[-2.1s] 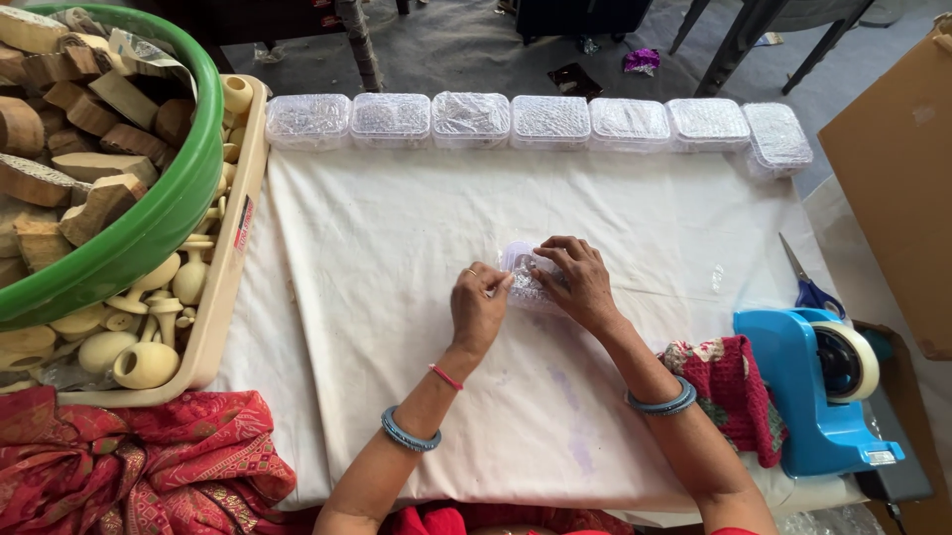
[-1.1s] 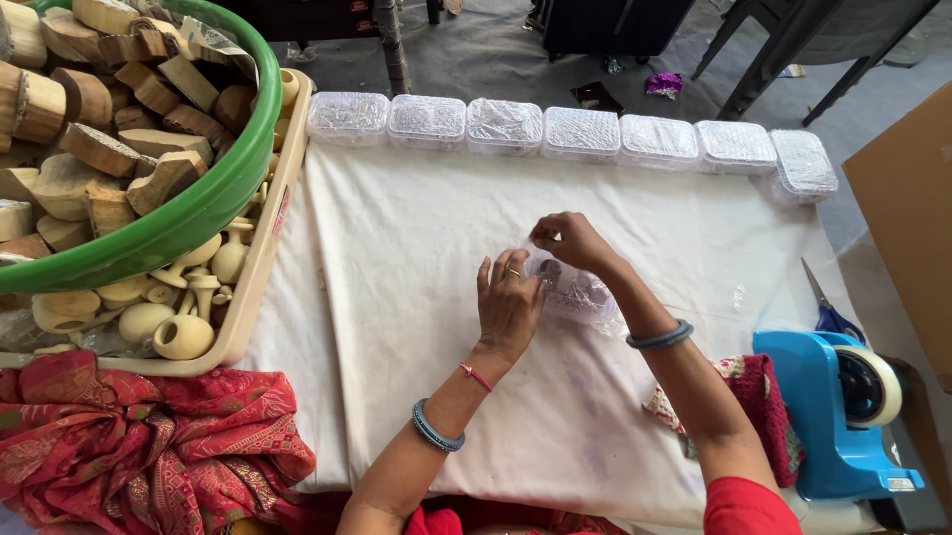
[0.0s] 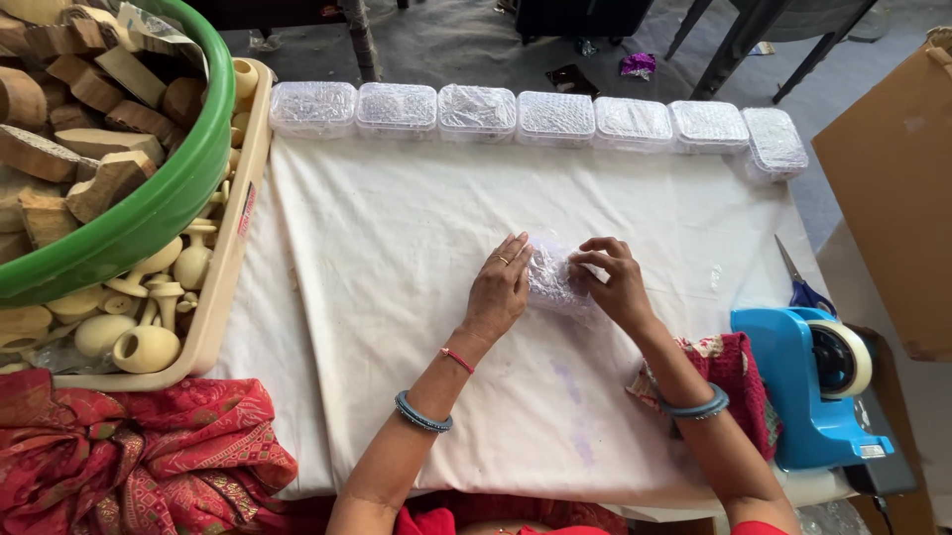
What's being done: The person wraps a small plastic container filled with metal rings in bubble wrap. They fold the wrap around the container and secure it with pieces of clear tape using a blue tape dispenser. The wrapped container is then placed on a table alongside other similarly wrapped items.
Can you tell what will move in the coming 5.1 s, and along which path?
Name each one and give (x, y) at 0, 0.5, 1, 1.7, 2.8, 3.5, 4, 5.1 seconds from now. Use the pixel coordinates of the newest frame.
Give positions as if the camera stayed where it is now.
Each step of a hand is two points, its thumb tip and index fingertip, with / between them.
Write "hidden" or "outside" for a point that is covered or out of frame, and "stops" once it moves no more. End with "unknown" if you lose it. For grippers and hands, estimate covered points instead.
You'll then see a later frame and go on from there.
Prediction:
left hand: (523, 270)/(530, 247) (536, 267)/(533, 251) (540, 273)/(552, 260) (535, 275)/(543, 264) (539, 274)/(554, 261) (540, 274)/(554, 261) (541, 274)/(553, 263) (540, 271)/(542, 232)
right hand: (574, 270)/(573, 258) (566, 260)/(566, 256) (582, 248)/(581, 244) (564, 269)/(545, 250) (605, 311)/(605, 317) (595, 293)/(596, 289) (555, 307)/(573, 273) (571, 283)/(555, 262)

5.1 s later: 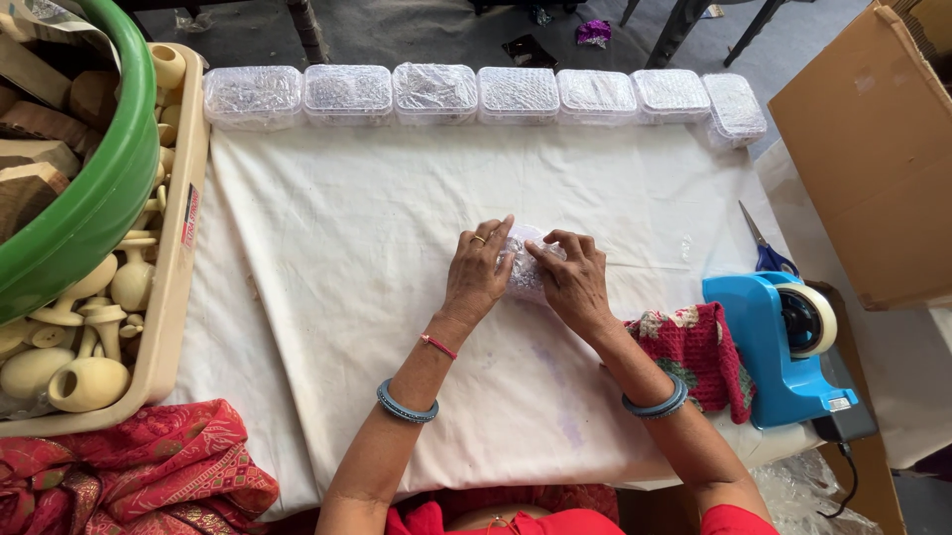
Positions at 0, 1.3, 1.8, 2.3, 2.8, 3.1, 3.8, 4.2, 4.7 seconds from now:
piece of clear tape: hidden hidden hidden hidden hidden hidden (836, 375) (858, 375) (838, 416)
left hand: (512, 256)/(511, 217) (508, 258)/(519, 231) (511, 252)/(511, 212) (514, 253)/(522, 236) stops
right hand: (544, 266)/(526, 246) (528, 225)/(529, 224) (533, 241)/(529, 236) (531, 238)/(534, 233) (703, 328)/(709, 308) (922, 400)/(923, 394) (845, 380)/(845, 383) (875, 385)/(872, 386) (842, 425)/(836, 424)

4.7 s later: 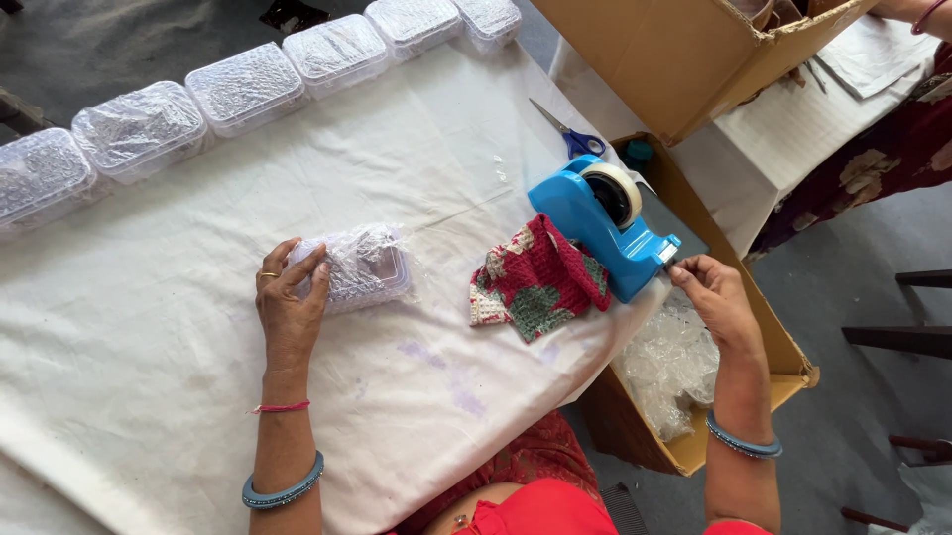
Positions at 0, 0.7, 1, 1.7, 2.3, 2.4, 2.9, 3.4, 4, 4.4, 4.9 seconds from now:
piece of clear tape: (669, 263) (426, 279) (346, 263) (313, 266) hidden hidden hidden hidden hidden hidden hidden
right hand: (674, 269)/(671, 269) (426, 287)/(430, 276) (344, 269)/(353, 261) (338, 262)/(315, 261) (367, 269)/(341, 243) (370, 270)/(344, 244) (369, 274)/(347, 247) (366, 274)/(348, 244) (347, 275)/(332, 254) (345, 246)/(351, 242) (344, 243)/(348, 234)

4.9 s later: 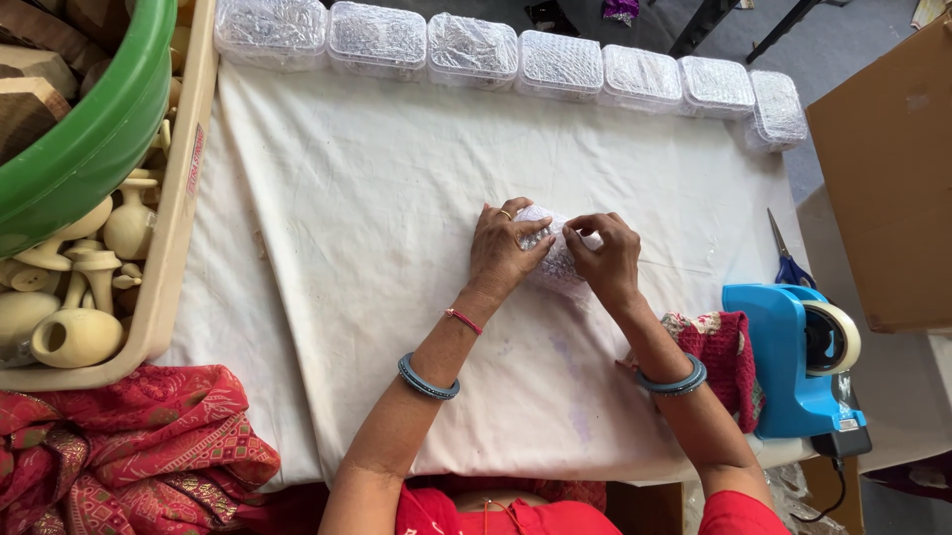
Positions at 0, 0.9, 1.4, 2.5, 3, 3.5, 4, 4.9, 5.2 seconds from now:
piece of clear tape: hidden hidden hidden (858, 435) (875, 457) (603, 235) (559, 219) (553, 228) hidden
right hand: (568, 227)/(576, 221) (596, 210)/(608, 195) (876, 362)/(879, 355) (870, 447)/(866, 455) (886, 458)/(891, 463) (607, 229)/(603, 236) (563, 211)/(567, 218) (552, 229)/(586, 219) (611, 232)/(631, 221)

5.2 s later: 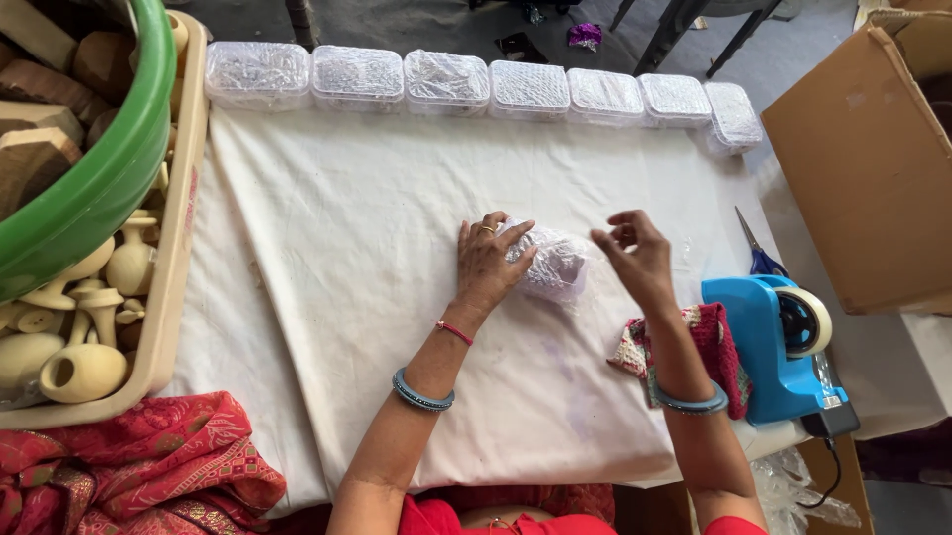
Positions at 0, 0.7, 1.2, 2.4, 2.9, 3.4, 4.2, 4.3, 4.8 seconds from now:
left hand: (537, 252)/(531, 225) (571, 286)/(567, 252) (562, 325)/(569, 265) (566, 304)/(565, 267) (568, 305)/(566, 257) stops
right hand: (590, 239)/(608, 228) (584, 301)/(593, 293) (580, 287)/(574, 292) (590, 270)/(593, 250) (575, 284)/(570, 262) (590, 289)/(586, 270) (581, 277)/(579, 271) (579, 274)/(579, 264) (574, 273)/(573, 264)

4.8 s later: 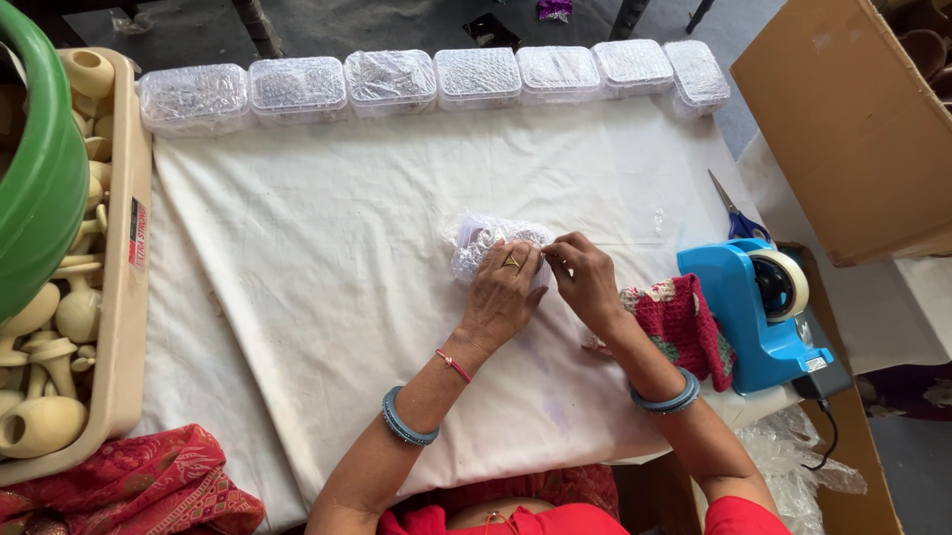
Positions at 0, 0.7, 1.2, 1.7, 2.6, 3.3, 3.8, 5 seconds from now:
piece of clear tape: hidden hidden hidden (808, 337) (820, 378) (703, 322) (560, 247) (558, 246)
right hand: (549, 259)/(547, 250) (575, 280)/(582, 243) (862, 358)/(865, 351) (817, 345)/(813, 346) (827, 382)/(827, 393) (702, 325)/(712, 318) (561, 240)/(564, 244) (553, 250)/(562, 240)

